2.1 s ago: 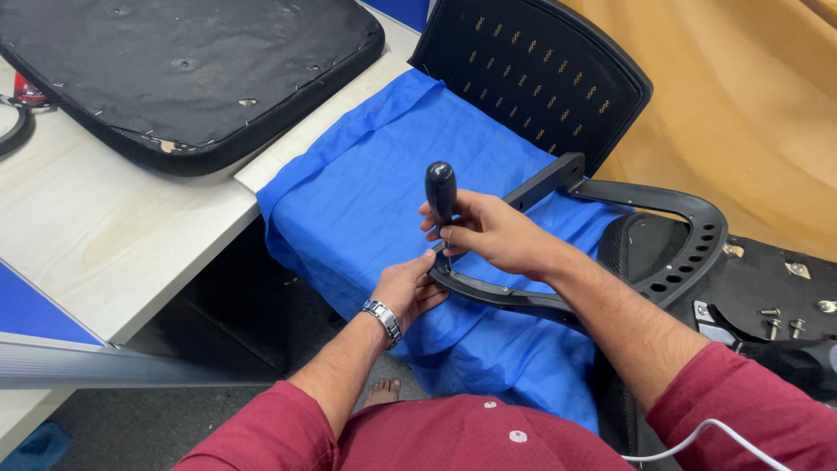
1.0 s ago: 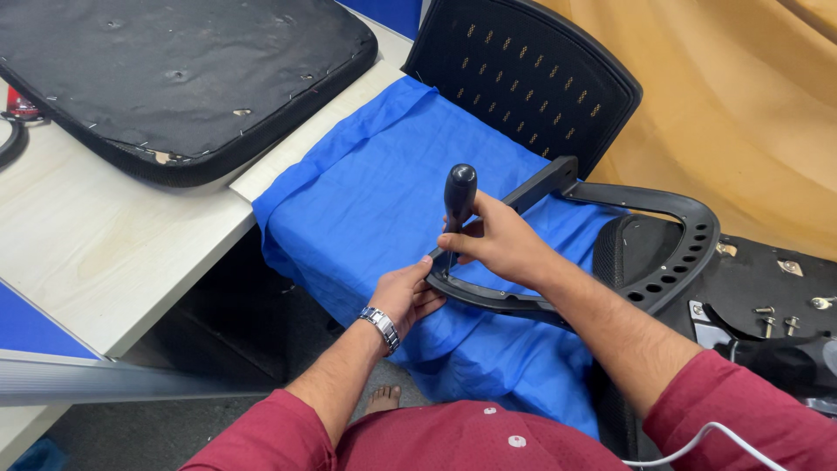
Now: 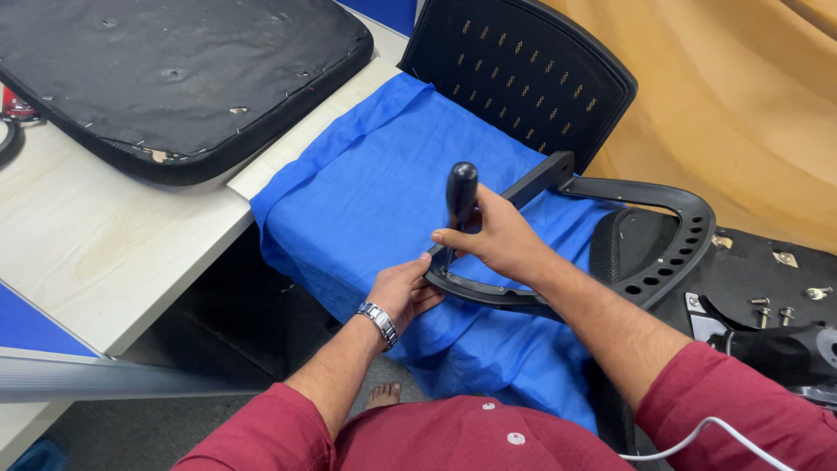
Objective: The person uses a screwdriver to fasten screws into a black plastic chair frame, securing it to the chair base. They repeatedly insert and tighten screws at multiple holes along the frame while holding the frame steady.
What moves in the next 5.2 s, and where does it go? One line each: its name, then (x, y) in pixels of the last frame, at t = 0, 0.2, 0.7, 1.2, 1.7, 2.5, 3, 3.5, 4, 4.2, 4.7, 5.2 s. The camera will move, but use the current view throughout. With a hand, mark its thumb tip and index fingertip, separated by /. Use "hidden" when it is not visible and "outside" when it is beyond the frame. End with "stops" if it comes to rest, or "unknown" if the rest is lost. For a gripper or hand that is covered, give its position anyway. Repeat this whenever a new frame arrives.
black-handled screwdriver: (458, 212) (468, 212) (440, 212) (432, 212) (456, 199) (452, 214) (465, 210) (463, 210) (458, 210) (460, 215) (460, 210) (464, 202)
right hand: (438, 235)/(449, 221) (445, 234)/(446, 217) (432, 239)/(430, 219) (422, 240)/(419, 214) (444, 226)/(438, 208) (430, 241)/(448, 219) (435, 234)/(448, 219) (432, 233)/(442, 219) (437, 240)/(445, 229) (442, 246)/(448, 229) (445, 242)/(449, 226) (455, 227)/(447, 208)

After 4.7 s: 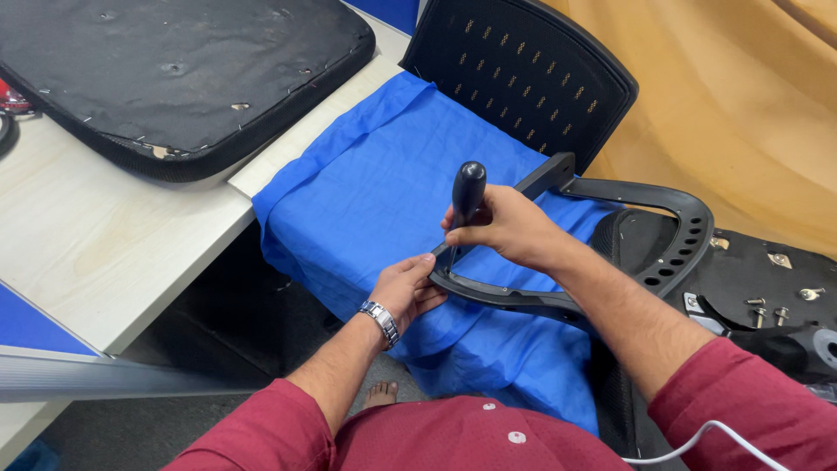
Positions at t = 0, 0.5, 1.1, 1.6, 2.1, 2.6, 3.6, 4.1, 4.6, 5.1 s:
black-handled screwdriver: (463, 209) (466, 201) (465, 203) (439, 211) (449, 211) (447, 219) (467, 214) (480, 206) (460, 212) (453, 215)
left hand: (430, 255)/(439, 259) (431, 256)/(441, 260) (431, 256)/(440, 259) (433, 256)/(442, 259) (437, 257)/(445, 260) (435, 258)/(444, 261) (442, 255)/(439, 248) (440, 257)/(455, 242) (462, 254)/(454, 241) (468, 244)/(460, 236)
right hand: (448, 241)/(452, 225) (458, 226)/(450, 207) (457, 228)/(450, 212) (436, 237)/(428, 215) (437, 237)/(440, 213) (431, 246)/(437, 224) (448, 242)/(452, 233) (458, 223)/(460, 220) (441, 239)/(449, 223) (437, 237)/(453, 212)

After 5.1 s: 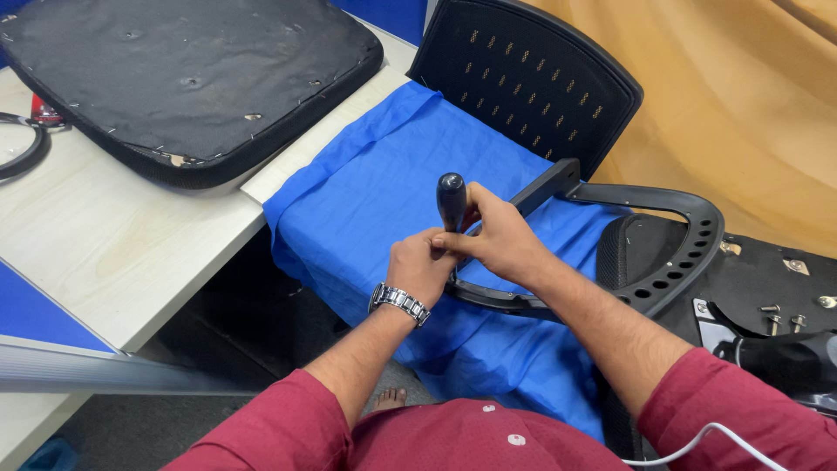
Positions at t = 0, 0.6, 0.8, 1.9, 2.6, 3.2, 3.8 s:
black-handled screwdriver: (452, 220) (463, 216) (456, 222) (453, 223) (453, 228) (473, 225) (481, 226)
left hand: (468, 248)/(460, 241) (462, 254)/(463, 248) (462, 262)/(459, 255) (455, 258)/(460, 253) (459, 261)/(467, 252) (464, 267)/(459, 264) (470, 267)/(468, 261)
right hand: (436, 241)/(453, 216) (448, 241)/(444, 223) (447, 250)/(451, 231) (436, 247)/(451, 221) (442, 252)/(451, 230) (447, 257)/(468, 243) (447, 244)/(476, 246)

